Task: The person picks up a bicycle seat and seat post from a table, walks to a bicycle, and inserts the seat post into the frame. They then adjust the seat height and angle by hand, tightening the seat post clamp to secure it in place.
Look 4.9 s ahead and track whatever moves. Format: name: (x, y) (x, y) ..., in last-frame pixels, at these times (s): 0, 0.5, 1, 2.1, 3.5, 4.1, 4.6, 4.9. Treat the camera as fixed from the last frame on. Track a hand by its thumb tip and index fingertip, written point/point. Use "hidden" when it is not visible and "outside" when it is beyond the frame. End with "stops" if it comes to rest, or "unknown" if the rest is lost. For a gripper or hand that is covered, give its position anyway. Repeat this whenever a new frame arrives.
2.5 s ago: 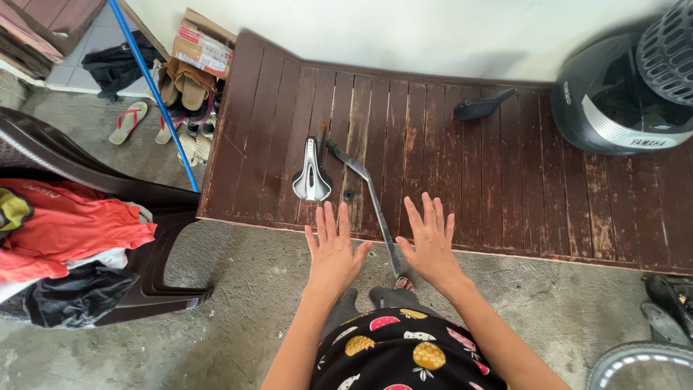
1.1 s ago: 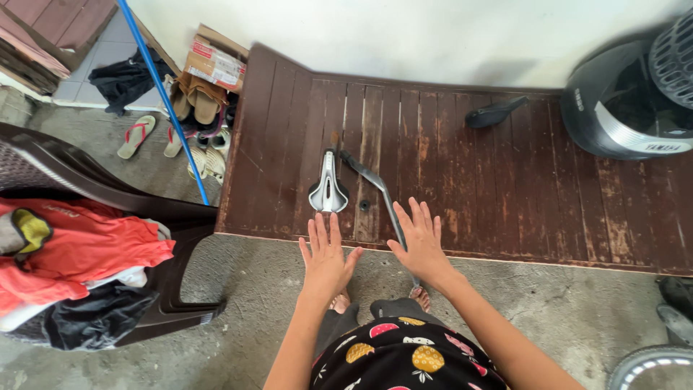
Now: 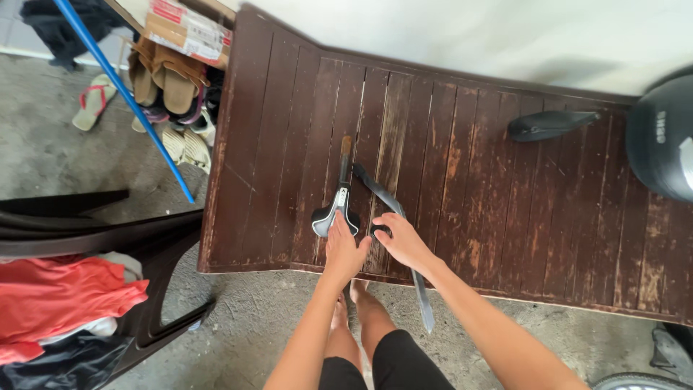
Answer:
black and white bicycle saddle with seat post: (339, 210) (339, 210) (348, 203) (338, 266) outside outside outside outside
long dark rear mudguard: (400, 214) (400, 214) (416, 245) (451, 271) outside outside outside outside
left hand: (370, 239)/(335, 210) (364, 221)/(334, 200) (354, 200)/(345, 200) (313, 230)/(337, 233) outside outside outside outside
right hand: (379, 233)/(377, 223) (386, 219)/(381, 216) (387, 195)/(384, 185) (462, 222)/(477, 207) outside outside outside outside

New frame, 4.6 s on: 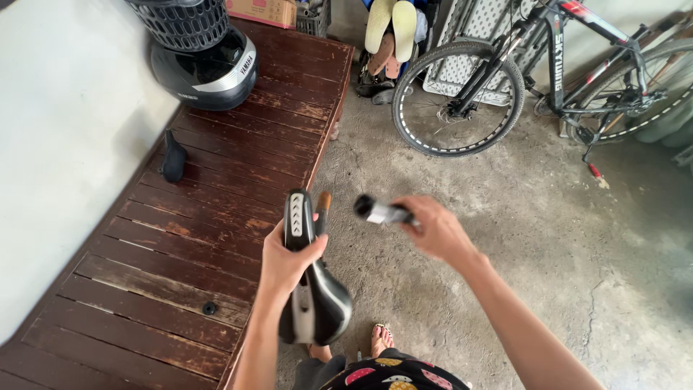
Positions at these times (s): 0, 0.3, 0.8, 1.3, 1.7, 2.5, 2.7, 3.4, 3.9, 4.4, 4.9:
black and white bicycle saddle with seat post: (309, 282) (328, 278) (333, 269) (325, 263) (299, 282) (310, 276) (310, 278) (329, 259) (315, 292) (251, 380) outside
long dark rear mudguard: (395, 213) (379, 224) (444, 282) (466, 276) (478, 275) (479, 276) (470, 262) (444, 280) (510, 315) (426, 311) (280, 337)
left hand: (324, 242)/(315, 220) (351, 234)/(341, 216) (362, 233)/(355, 210) (320, 227)/(314, 219) (274, 243)/(274, 237) (296, 238)/(295, 234) (294, 235)/(293, 231) (304, 216)/(300, 212) (255, 249)/(272, 239) (194, 371)/(225, 349) outside
right hand: (403, 226)/(393, 207) (382, 236)/(375, 215) (386, 244)/(381, 220) (414, 207)/(421, 194) (420, 195)/(427, 183) (421, 198)/(427, 183) (417, 204)/(421, 189) (371, 249)/(363, 230) (340, 279)/(334, 272) (278, 346)/(275, 344) outside

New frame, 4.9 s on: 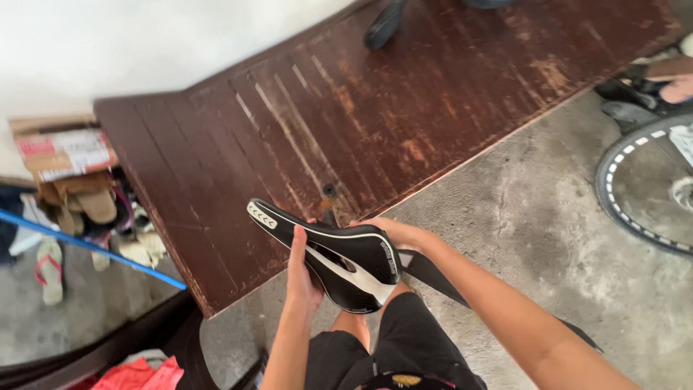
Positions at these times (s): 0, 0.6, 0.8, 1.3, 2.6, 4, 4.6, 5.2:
black and white bicycle saddle with seat post: (336, 258) (282, 238) (275, 229) (289, 224) outside outside outside outside
long dark rear mudguard: (444, 282) (348, 216) (331, 202) (362, 212) outside outside outside outside
small round black knob: (329, 190) (322, 197) (315, 195) (320, 188) hidden hidden hidden hidden
left hand: (296, 228)/(316, 221) (250, 227)/(261, 215) (244, 217)/(257, 209) (260, 208)/(267, 199) (637, 381)/outside outside outside outside
right hand: (356, 227)/(349, 228) (332, 203)/(328, 197) (318, 205)/(313, 190) (318, 181)/(314, 183) outside outside outside outside

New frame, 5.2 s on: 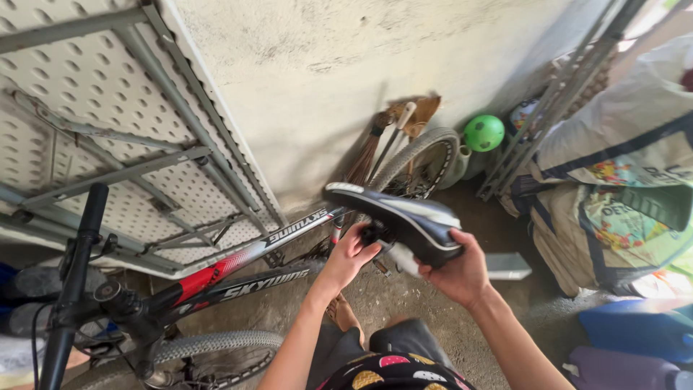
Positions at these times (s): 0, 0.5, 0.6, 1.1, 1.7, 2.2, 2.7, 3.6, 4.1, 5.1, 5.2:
black and white bicycle saddle with seat post: (401, 219) (391, 97) (385, 83) (364, 53) (353, 43) (345, 37) (344, 47) (345, 65) (332, 62) (324, 38) (325, 39)
long dark rear mudguard: (496, 266) (497, 182) (499, 157) (474, 120) (467, 92) (453, 62) (445, 62) (438, 70) (429, 82) (426, 58) (424, 62)
left hand: (379, 246)/(375, 227) (369, 145)/(366, 131) (367, 135)/(364, 121) (349, 113)/(344, 98) (345, 105)/(336, 95) (344, 106)/(336, 101) (306, 118)/(293, 109) (271, 137)/(262, 126) (329, 105)/(299, 69) (334, 97)/(299, 86) (331, 95)/(299, 73)
right hand: (455, 229)/(424, 227) (429, 128)/(411, 127) (422, 119)/(407, 119) (401, 87)/(387, 93) (387, 73)/(376, 84) (377, 62)/(369, 73) (380, 61)/(368, 70) (377, 55)/(366, 65) (370, 68)/(357, 81) (366, 52)/(351, 65) (368, 52)/(352, 68)

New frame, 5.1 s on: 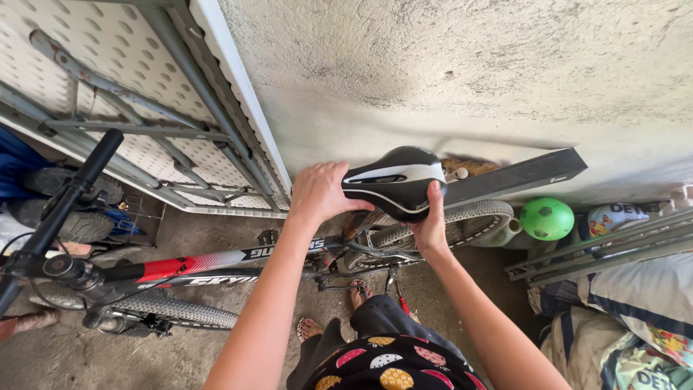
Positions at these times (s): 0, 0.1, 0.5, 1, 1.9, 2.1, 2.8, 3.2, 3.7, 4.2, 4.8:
black and white bicycle saddle with seat post: (388, 182) (387, 183) (385, 187) (401, 189) (407, 171) (407, 171) (407, 171) (407, 171) (407, 171) (407, 171) outside
long dark rear mudguard: (507, 179) (502, 183) outside stops
black and red mountain bicycle: (233, 265) (233, 265) (233, 265) (255, 259) (209, 279) (196, 296) outside outside outside outside outside
left hand: (375, 215)/(341, 177) (373, 214)/(347, 165) (340, 198)/(326, 161) (234, 247)/(208, 223) outside outside outside outside outside outside outside
right hand: (438, 183)/(414, 179) (440, 182)/(413, 181) (402, 209)/(394, 204) (352, 224)/(362, 224) (292, 238)/(292, 218) (288, 260)/(285, 238) (258, 365)/(254, 338) outside outside outside outside

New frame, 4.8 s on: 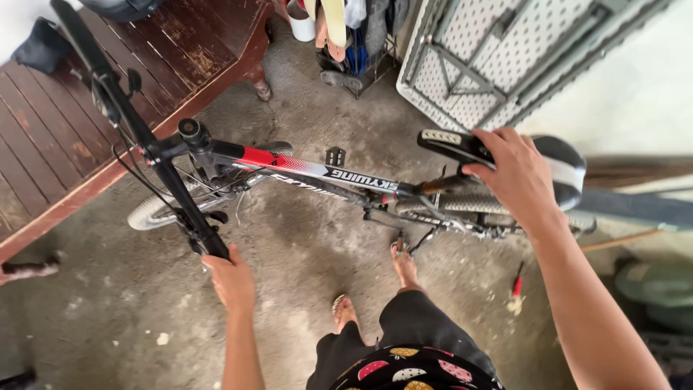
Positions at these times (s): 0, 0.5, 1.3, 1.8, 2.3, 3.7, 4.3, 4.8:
black and white bicycle saddle with seat post: (518, 165) (508, 193) (518, 205) (507, 203) (498, 190) (493, 208) (479, 217) (478, 232)
long dark rear mudguard: (633, 208) (633, 208) (633, 208) (633, 208) (633, 208) (633, 208) (632, 242) (617, 303)
black and red mountain bicycle: (314, 173) (324, 197) (334, 206) (343, 221) (340, 201) (345, 188) (338, 188) (332, 192)
left hand: (233, 245)/(215, 257) (226, 274)/(206, 282) (283, 271)/(234, 285) (419, 235)/(386, 206) (454, 169)/(430, 144) (430, 204)/(421, 198) (400, 188)/(410, 206) (433, 204)/(409, 222)
right hand: (464, 167)/(476, 130) (453, 196)/(463, 161) (463, 212)/(470, 174) (484, 221)/(491, 180) (539, 204)/(542, 203) (537, 205)/(527, 213) (535, 210)/(521, 216) (528, 206)/(517, 217)

